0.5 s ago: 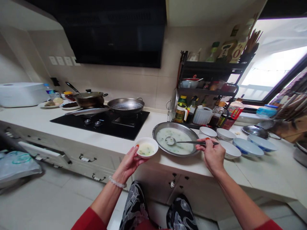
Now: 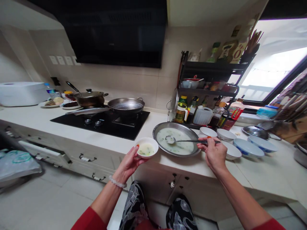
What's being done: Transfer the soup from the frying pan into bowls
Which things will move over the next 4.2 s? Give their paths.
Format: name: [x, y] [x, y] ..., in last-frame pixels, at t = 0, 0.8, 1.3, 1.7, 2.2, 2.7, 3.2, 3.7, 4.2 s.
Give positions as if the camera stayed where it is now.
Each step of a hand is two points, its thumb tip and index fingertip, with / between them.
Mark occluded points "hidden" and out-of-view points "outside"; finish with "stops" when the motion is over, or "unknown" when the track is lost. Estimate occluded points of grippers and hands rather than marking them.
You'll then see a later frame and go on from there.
metal ladle: [190, 141] [189, 141] [190, 141] [189, 141] [188, 137] [174, 142] [178, 144] [185, 146] [190, 143]
right hand: [206, 135]/[204, 139] [205, 135]/[203, 138] [205, 135]/[202, 139] [206, 135]/[205, 138] [206, 131]/[204, 134] [189, 137]/[185, 139] [197, 144]/[191, 144] [198, 142]/[195, 144] [206, 138]/[203, 142]

